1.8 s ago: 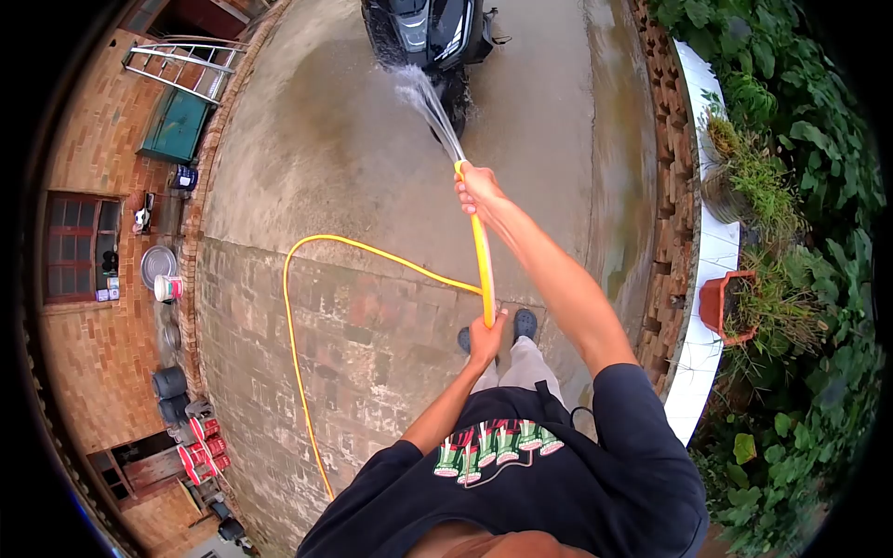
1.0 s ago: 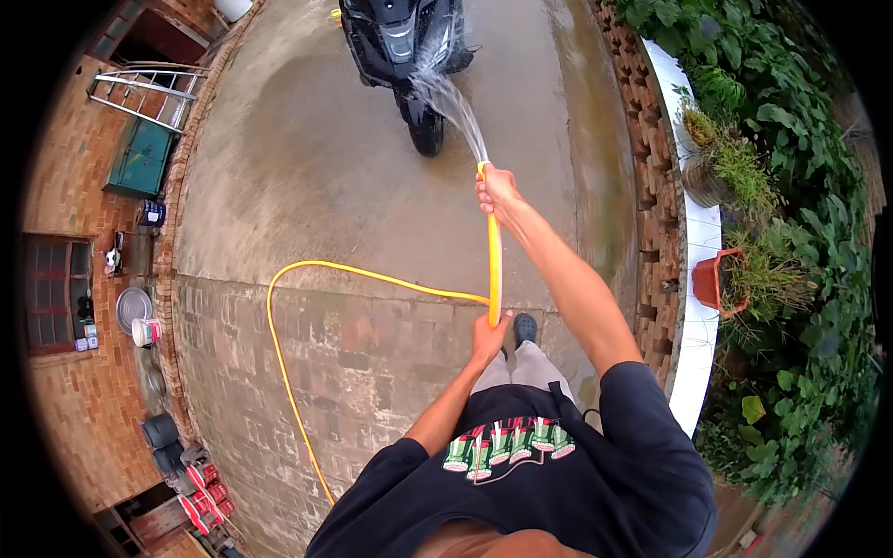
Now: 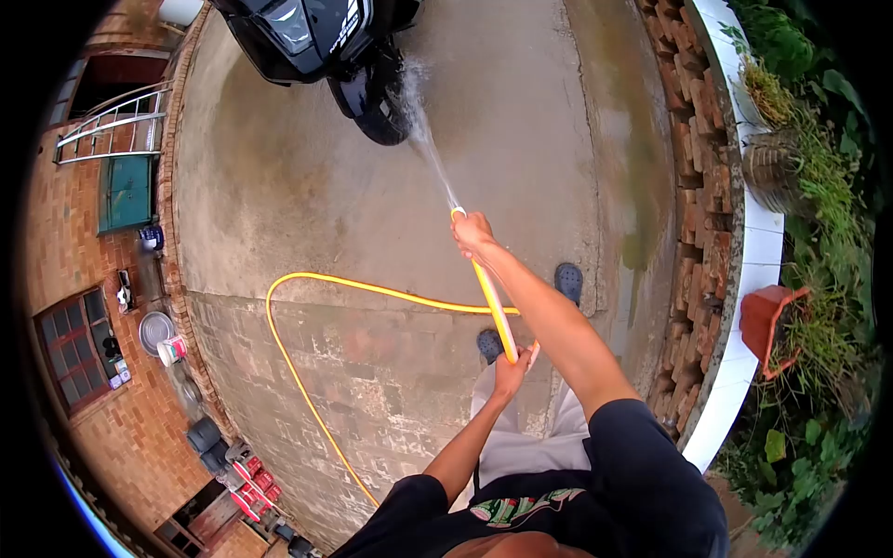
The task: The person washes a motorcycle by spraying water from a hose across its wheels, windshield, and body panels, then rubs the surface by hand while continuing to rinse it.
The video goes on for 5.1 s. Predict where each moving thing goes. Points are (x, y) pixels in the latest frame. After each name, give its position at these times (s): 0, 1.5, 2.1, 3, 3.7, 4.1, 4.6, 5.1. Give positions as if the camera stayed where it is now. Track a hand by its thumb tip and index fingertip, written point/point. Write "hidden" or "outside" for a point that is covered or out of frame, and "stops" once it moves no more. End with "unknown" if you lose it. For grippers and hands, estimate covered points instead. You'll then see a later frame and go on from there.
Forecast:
yellow garden hose: (495, 308) (465, 236) (460, 231) (469, 214) (460, 208) stops
left hand: (531, 348)/(528, 360) (468, 254)/(482, 257) (460, 253)/(467, 248) (467, 245)/(472, 234) (458, 239)/(461, 227) stops
right hand: (457, 212)/(456, 227) (439, 167)/(438, 174) (433, 141)/(431, 149) (430, 136)/(429, 142) (419, 127)/(419, 135) (417, 133)/(417, 141) (397, 138)/(399, 146) (403, 137)/(403, 144)

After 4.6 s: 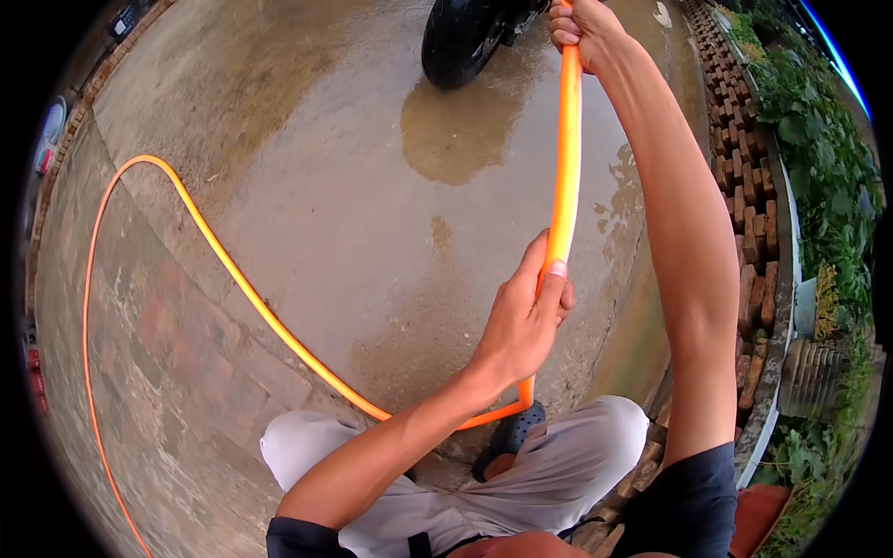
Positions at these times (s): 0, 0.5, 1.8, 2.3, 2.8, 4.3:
yellow garden hose: (567, 195) (573, 190) (539, 196) (539, 196) (538, 205) (575, 228)
left hand: (561, 264)/(567, 234) (564, 268)/(572, 235) (544, 273)/(546, 237) (539, 273)/(541, 239) (536, 277)/(541, 246) (562, 337)/(564, 316)
right hand: (564, 1)/(562, 5) (577, 6)/(574, 11) outside outside (556, 6)/(552, 11) (584, 12)/(573, 17)

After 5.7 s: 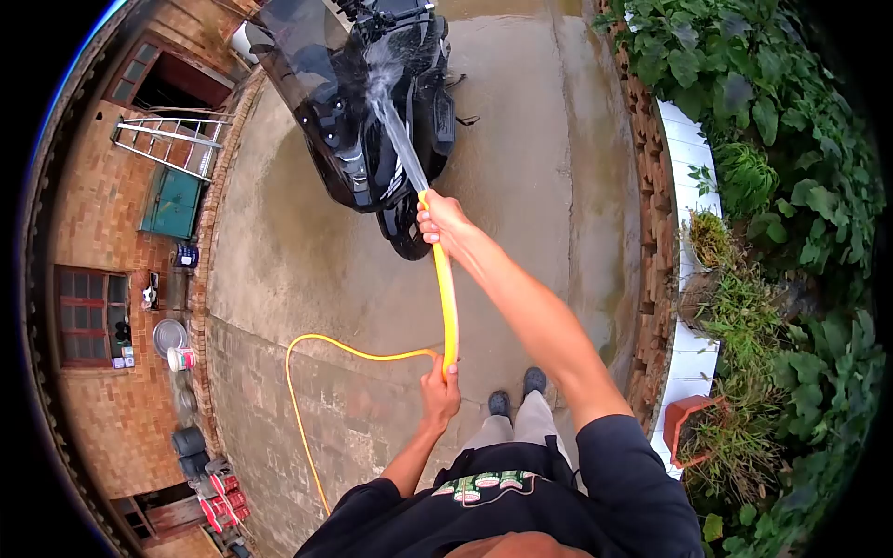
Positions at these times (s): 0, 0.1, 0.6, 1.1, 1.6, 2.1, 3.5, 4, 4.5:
yellow garden hose: (449, 314) (448, 312) (419, 231) (440, 232) (501, 181) (514, 107) (510, 65) (515, 61) (513, 118)
left hand: (454, 363)/(457, 360) (450, 362)/(453, 360) (426, 291)/(429, 296) (436, 277)/(439, 285) (504, 221)/(501, 232) (520, 133)/(518, 145) (515, 86)/(520, 97) (527, 90)/(526, 99) (510, 180)/(503, 181)
right hand: (427, 197)/(423, 208) (425, 190)/(422, 200) (400, 98)/(394, 109) (429, 120)/(425, 128) (476, 107)/(475, 116) (484, 55)/(483, 60) (485, 16)/(484, 20) (492, 10)/(491, 13) (491, 33)/(489, 37)

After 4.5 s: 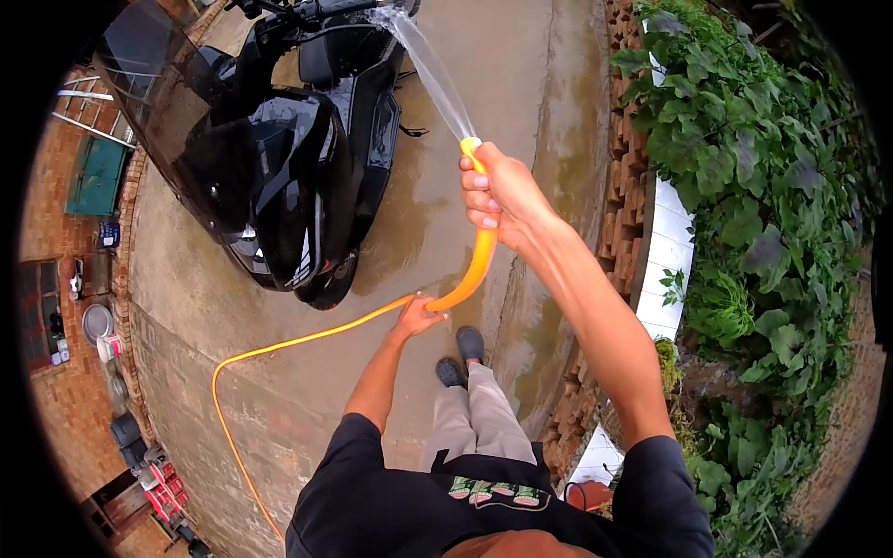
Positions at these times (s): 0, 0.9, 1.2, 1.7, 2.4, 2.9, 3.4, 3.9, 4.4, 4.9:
yellow garden hose: (472, 280) (429, 410) (437, 385) (443, 369) (471, 347) (470, 345) (456, 347) (465, 340) (470, 322) (473, 303)
left hand: (448, 317)/(440, 311) (422, 474)/(415, 482) (407, 458)/(400, 463) (414, 445)/(406, 452) (444, 405)/(435, 407) (446, 400)/(441, 400) (447, 409)/(439, 411) (451, 397)/(440, 400) (459, 384)/(451, 387) (466, 366)/(456, 373)
right hand: (478, 154)/(472, 165) (414, 250)/(409, 260) (403, 255)/(400, 266) (412, 235)/(410, 243) (417, 221)/(417, 232) (423, 228)/(422, 240) (438, 238)/(435, 249) (449, 220)/(446, 231) (442, 210)/(440, 220) (424, 180)/(426, 193)

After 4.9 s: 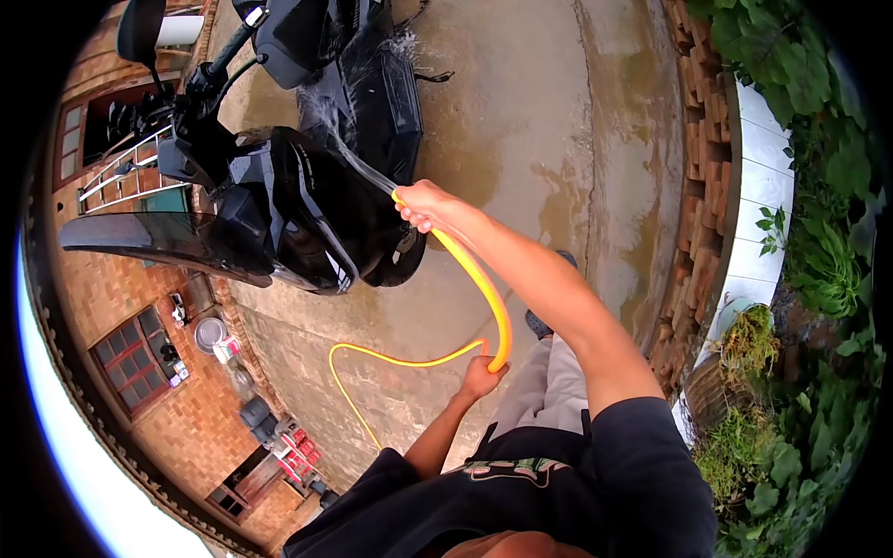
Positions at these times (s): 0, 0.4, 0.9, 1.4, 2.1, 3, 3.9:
yellow garden hose: (498, 307) (495, 285) (484, 268) (455, 253) (411, 132) (406, 102) (402, 93)
left hand: (509, 363)/(501, 369) (510, 348)/(502, 355) (502, 340)/(493, 345) (485, 300)/(484, 293) (359, 131)/(333, 126) (330, 113)/(308, 113) (324, 87)/(307, 91)
right hand: (398, 186)/(403, 202) (388, 170)/(391, 180) (391, 149)/(394, 161) (380, 165)/(380, 176) (361, 108)/(365, 118) (368, 93)/(374, 101) (373, 78)/(375, 89)

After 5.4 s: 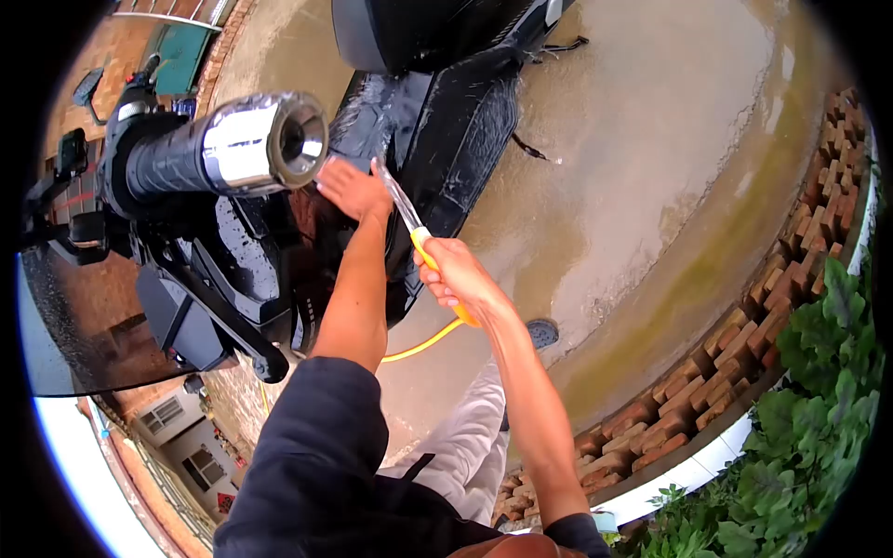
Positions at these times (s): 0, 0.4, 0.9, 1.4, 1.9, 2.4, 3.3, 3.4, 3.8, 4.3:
yellow garden hose: (465, 317) (481, 327) (409, 435) (335, 513) (315, 504) (322, 544) outside outside outside (711, 456)
left hand: (373, 162)/(331, 163) (386, 148)/(344, 135) (408, 249)/(412, 238) (341, 469)/(383, 464) (328, 492)/(348, 494) (332, 537)/(336, 528) (414, 557)/(411, 542) outside/(416, 547) outside/(458, 543) (657, 483)/(644, 463)
right hand: (427, 240)/(426, 262) (437, 253)/(442, 279) (362, 356)/(365, 377) (234, 505)/(239, 508) (239, 487)/(241, 487) (289, 552)/(286, 550) outside outside outside (841, 215)/(828, 249)

